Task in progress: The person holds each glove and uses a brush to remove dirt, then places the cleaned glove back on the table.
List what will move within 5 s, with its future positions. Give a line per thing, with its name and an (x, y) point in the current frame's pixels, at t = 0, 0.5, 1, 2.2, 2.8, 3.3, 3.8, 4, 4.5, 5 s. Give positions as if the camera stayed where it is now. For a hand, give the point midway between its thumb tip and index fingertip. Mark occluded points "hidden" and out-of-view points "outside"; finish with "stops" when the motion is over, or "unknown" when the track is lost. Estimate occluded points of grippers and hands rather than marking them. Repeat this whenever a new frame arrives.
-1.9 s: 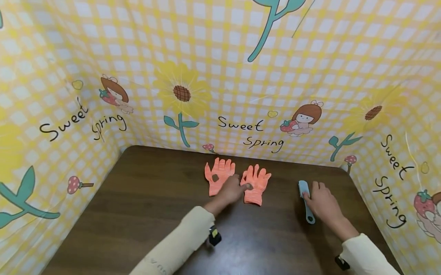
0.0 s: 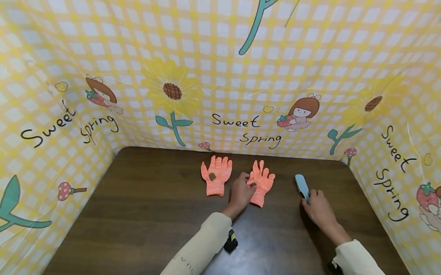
light blue brush: (305, 192) (303, 190) (292, 180) (272, 184) (276, 184) (272, 187) (285, 185) (290, 183) (280, 188) (289, 192)
small brown clump of dirt: hidden (262, 179) (254, 177) (256, 181) (263, 183) (268, 182) (274, 182) (272, 182) hidden hidden
left hand: (246, 180) (252, 175) (245, 169) (241, 171) (239, 172) (246, 172) (251, 171) stops
right hand: (298, 196) (297, 195) (285, 183) (263, 189) (269, 188) (264, 191) (279, 189) (280, 190) (275, 192) (284, 195)

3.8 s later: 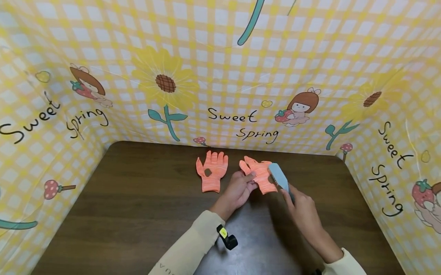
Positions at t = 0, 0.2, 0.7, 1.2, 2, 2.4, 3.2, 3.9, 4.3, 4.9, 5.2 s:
light blue brush: (283, 182) (287, 180) (277, 185) (287, 189) (273, 178) (289, 173) (281, 173) (273, 177) (282, 172) (269, 178) (278, 175)
small brown clump of dirt: (271, 179) (269, 179) hidden hidden hidden (278, 188) stops
left hand: (248, 167) (247, 167) (246, 168) (249, 169) (247, 171) (247, 175) (249, 176) (251, 173) (249, 176) (253, 174) (249, 177)
right hand: (276, 186) (278, 187) (272, 189) (281, 192) (266, 184) (279, 181) (275, 181) (267, 186) (277, 180) (264, 188) (272, 185)

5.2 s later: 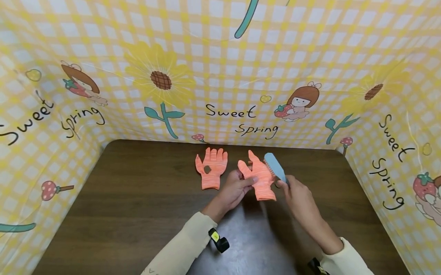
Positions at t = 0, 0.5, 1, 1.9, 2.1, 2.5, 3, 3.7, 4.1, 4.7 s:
light blue brush: (278, 171) (269, 174) (277, 171) (274, 169) (279, 167) (267, 173) (278, 169) (270, 171) (279, 168) (271, 170)

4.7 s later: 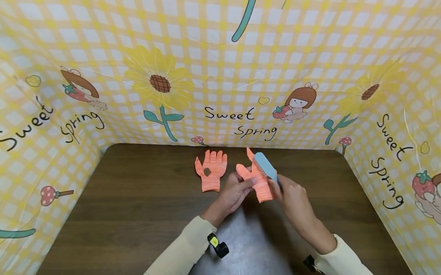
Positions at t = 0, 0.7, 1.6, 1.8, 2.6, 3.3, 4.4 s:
light blue brush: (270, 171) (275, 167) (284, 167) (277, 168) (285, 165) stops
right hand: (264, 183) (268, 179) (276, 177) (271, 179) (277, 176) (273, 179) (277, 180)

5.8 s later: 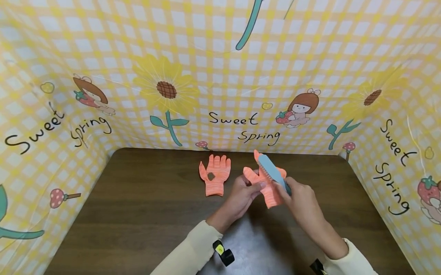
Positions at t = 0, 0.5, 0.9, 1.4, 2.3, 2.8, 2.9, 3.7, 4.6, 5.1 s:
light blue brush: (275, 174) (285, 171) (277, 172) (285, 173) (274, 171) (288, 165) (281, 169) (285, 165) (282, 167) (272, 169)
left hand: (257, 177) (254, 175) (257, 174) (255, 174) (255, 176) (252, 174) (252, 173) (253, 174) (251, 174) (250, 172)
right hand: (271, 186) (279, 182) (273, 183) (280, 185) (272, 185) (281, 178) (276, 181) (280, 178) (278, 180) (270, 184)

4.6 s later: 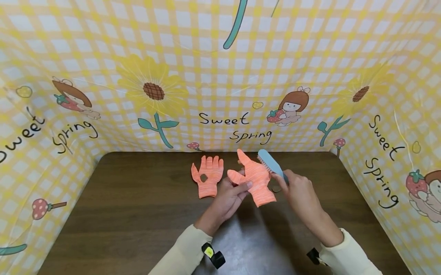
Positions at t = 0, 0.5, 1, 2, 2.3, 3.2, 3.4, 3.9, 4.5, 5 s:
light blue brush: (274, 167) (264, 169) (273, 165) (273, 164) (261, 171) (260, 172) (265, 167) (277, 163) (266, 166) (268, 166)
right hand: (270, 179) (263, 184) (269, 177) (268, 177) (260, 182) (258, 182) (262, 178) (270, 174) (263, 177) (264, 176)

